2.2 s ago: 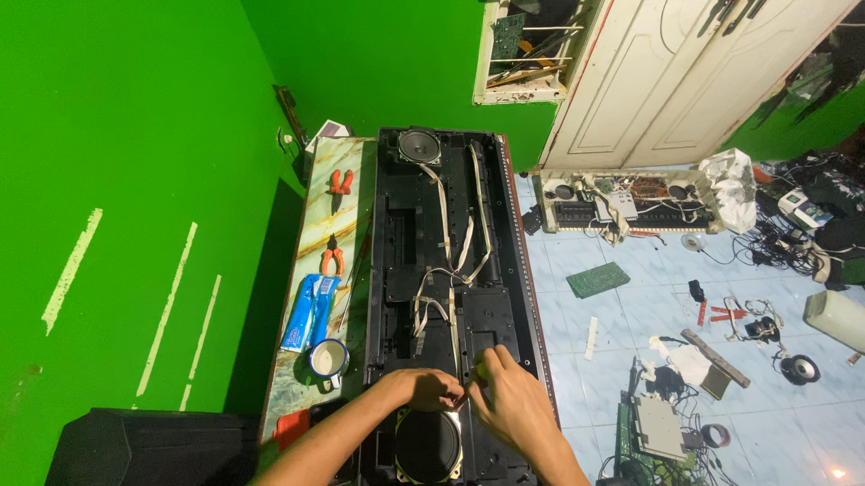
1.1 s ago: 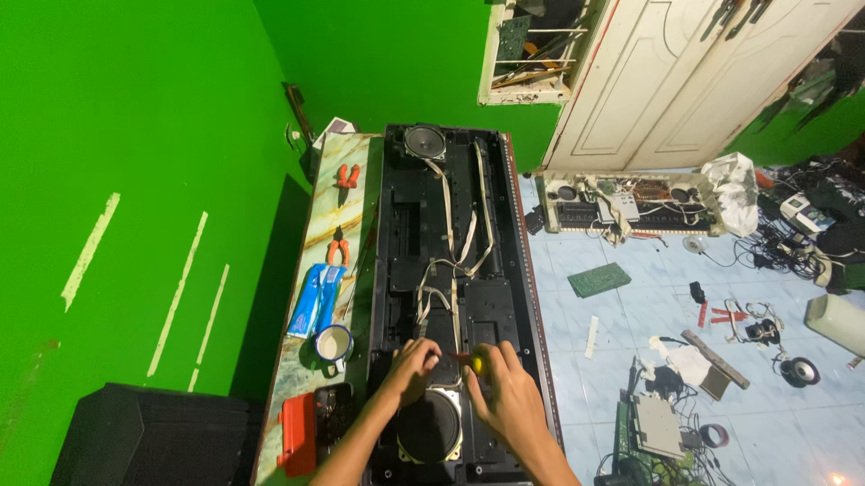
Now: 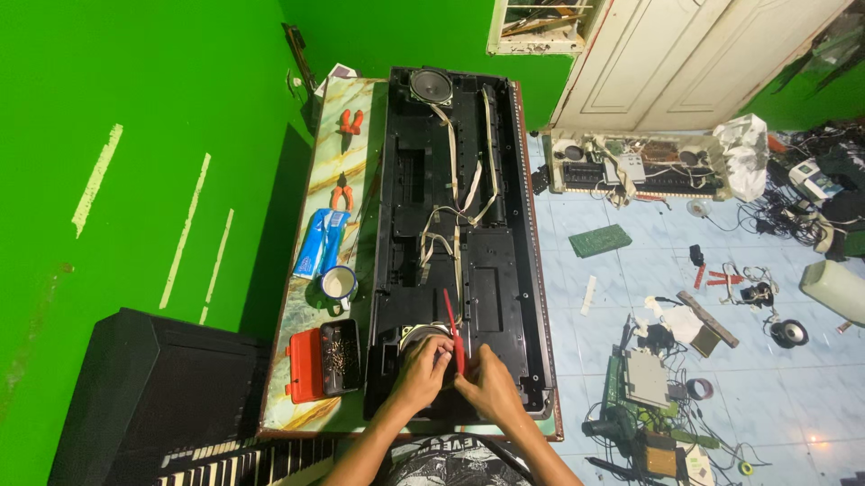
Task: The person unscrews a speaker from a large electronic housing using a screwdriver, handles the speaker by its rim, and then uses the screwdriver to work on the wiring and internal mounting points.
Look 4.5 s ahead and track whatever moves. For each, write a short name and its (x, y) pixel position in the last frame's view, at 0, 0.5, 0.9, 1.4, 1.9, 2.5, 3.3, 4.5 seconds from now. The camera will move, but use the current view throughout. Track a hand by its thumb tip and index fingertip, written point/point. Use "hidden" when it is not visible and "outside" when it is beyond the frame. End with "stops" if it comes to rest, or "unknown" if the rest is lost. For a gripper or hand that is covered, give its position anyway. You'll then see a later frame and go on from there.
red and yellow screwdriver: (457, 344) (457, 343) (447, 342) (451, 344) (451, 350) (434, 325) (446, 340) (450, 331)
left hand: (449, 354)/(449, 346) (448, 361)/(448, 356) (444, 364)/(443, 358) (443, 363)/(442, 357) (442, 364)/(441, 358) (397, 346)/(398, 341) (342, 362)/(338, 356) (444, 363)/(443, 356)
right hand: (456, 376)/(475, 364) (453, 384)/(465, 353) (446, 384)/(456, 358) (450, 375)/(460, 356) (452, 374)/(461, 351) (398, 354)/(399, 342) (336, 357)/(333, 346) (453, 365)/(453, 349)

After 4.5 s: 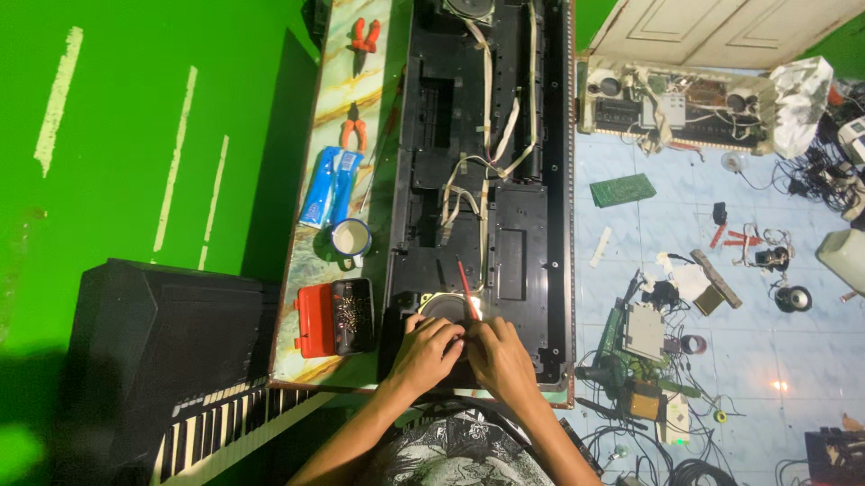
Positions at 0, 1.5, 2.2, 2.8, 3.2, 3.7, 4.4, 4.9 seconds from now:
red and yellow screwdriver: (472, 309) (435, 319) (466, 294) (464, 296) (463, 296) (463, 298) (431, 289) (426, 293)
left hand: (461, 342)/(461, 334) (442, 313)/(441, 294) (423, 299)/(423, 289) (425, 304)/(423, 291) (425, 303)/(423, 290) (425, 306)/(423, 292) (427, 304)/(426, 300) (420, 302)/(426, 291)
right hand: (471, 346)/(473, 330) (442, 338)/(445, 308) (483, 285)/(457, 294) (480, 286)/(451, 301) (477, 285)/(452, 299) (478, 289)/(451, 304) (435, 285)/(431, 289) (415, 295)/(441, 282)

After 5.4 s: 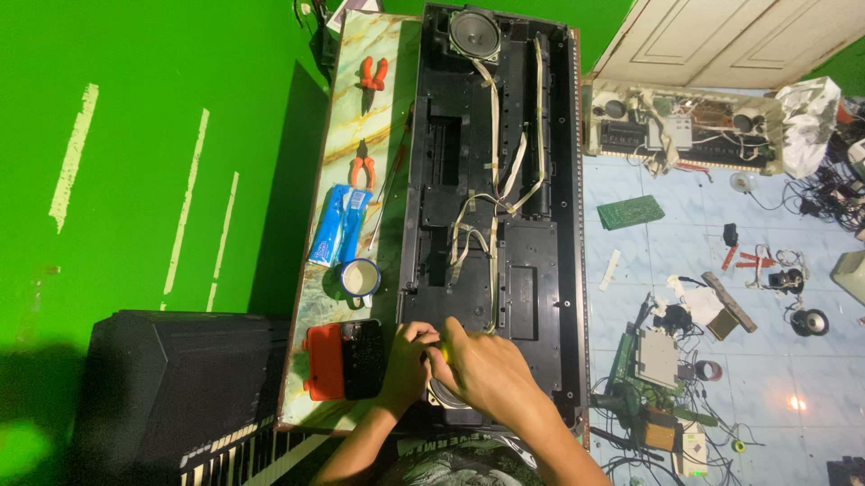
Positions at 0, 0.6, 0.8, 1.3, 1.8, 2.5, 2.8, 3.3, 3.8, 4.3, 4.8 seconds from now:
red and yellow screwdriver: (442, 351) (442, 349) (441, 349) (441, 349) (439, 356) (437, 357) (431, 361) (420, 380) (432, 361) (433, 361) (440, 355)
left hand: (429, 350)/(435, 337) (431, 351)/(433, 341) (430, 347)/(432, 344) (428, 345)/(428, 346) (431, 350)/(429, 346) (428, 351)/(429, 352) (434, 355)/(428, 352) (439, 371)/(431, 354) (433, 360)/(430, 356) (437, 364)/(436, 353) (436, 355)/(433, 351)
right hand: (432, 352)/(455, 342) (437, 350)/(460, 336) (437, 351)/(459, 336) (434, 352)/(456, 341) (431, 357)/(456, 346) (430, 368)/(450, 349) (416, 352)/(453, 345) (412, 403)/(417, 348) (425, 369)/(445, 344) (427, 370)/(440, 351) (423, 349)/(460, 340)

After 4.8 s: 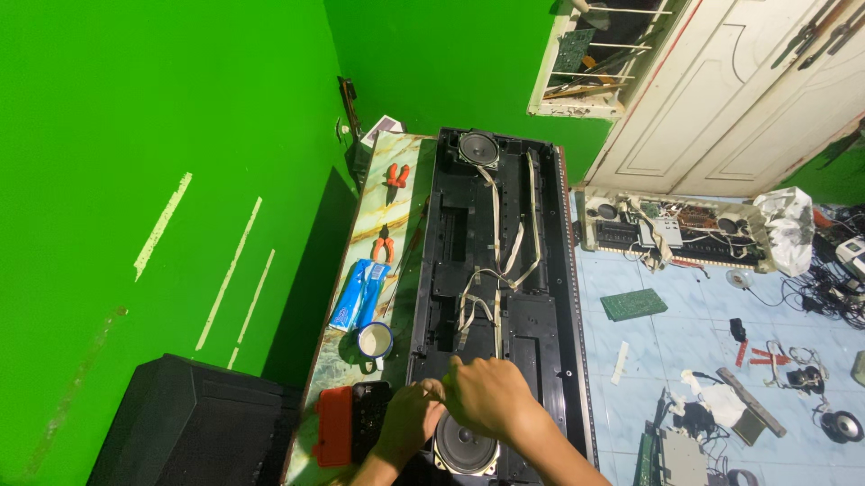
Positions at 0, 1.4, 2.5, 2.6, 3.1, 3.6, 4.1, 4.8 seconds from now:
right hand: (432, 382)/(465, 379) (435, 399)/(449, 372) (447, 390)/(465, 378) (445, 382)/(460, 376) (436, 401)/(456, 380) (443, 407)/(448, 379) (432, 381)/(461, 377) (423, 400)/(448, 394)

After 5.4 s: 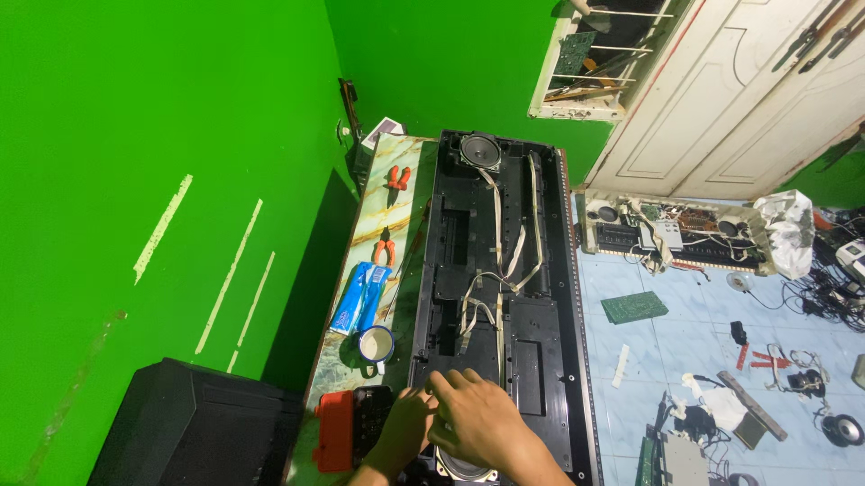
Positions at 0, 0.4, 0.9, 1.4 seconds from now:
red and yellow screwdriver: (443, 413) (436, 396) (440, 416) (450, 402)
right hand: (435, 427)/(441, 389) (427, 384)/(448, 383) (428, 423)/(442, 405) (442, 398)/(460, 390)

